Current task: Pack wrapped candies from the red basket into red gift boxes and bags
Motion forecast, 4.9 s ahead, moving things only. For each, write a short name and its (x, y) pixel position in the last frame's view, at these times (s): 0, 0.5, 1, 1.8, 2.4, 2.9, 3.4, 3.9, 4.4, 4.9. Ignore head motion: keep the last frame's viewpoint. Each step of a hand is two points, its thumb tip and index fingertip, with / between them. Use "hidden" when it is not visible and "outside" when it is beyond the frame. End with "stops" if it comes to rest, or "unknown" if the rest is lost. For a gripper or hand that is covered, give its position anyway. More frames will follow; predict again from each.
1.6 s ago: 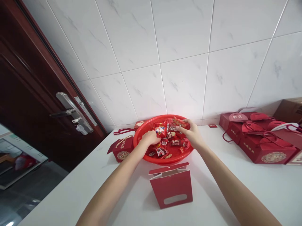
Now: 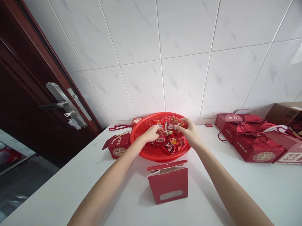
bunch of red snack packets: (176, 123) (179, 120) (178, 121) (176, 121) (185, 114) (185, 126) (183, 135) (183, 136) (175, 146) (172, 152)
small red wrapped candy: hidden hidden hidden (173, 136) (161, 134) (164, 192) (162, 151) (164, 155) hidden hidden
left hand: (157, 136)/(164, 134) (180, 149)/(182, 141) (170, 141)/(173, 141) (170, 141)/(175, 137) (165, 141)/(167, 131) (163, 193)/(168, 195) (164, 159)/(168, 148) (162, 162)/(169, 148) (163, 172)/(173, 152) (164, 176)/(172, 154)
right hand: (173, 124)/(178, 122) (178, 120)/(182, 119) (177, 121)/(182, 120) (176, 122)/(181, 120) (185, 118)/(189, 111) (187, 135)/(189, 122) (181, 144)/(182, 130) (180, 147)/(181, 134) (177, 157)/(171, 146) (176, 162)/(170, 150)

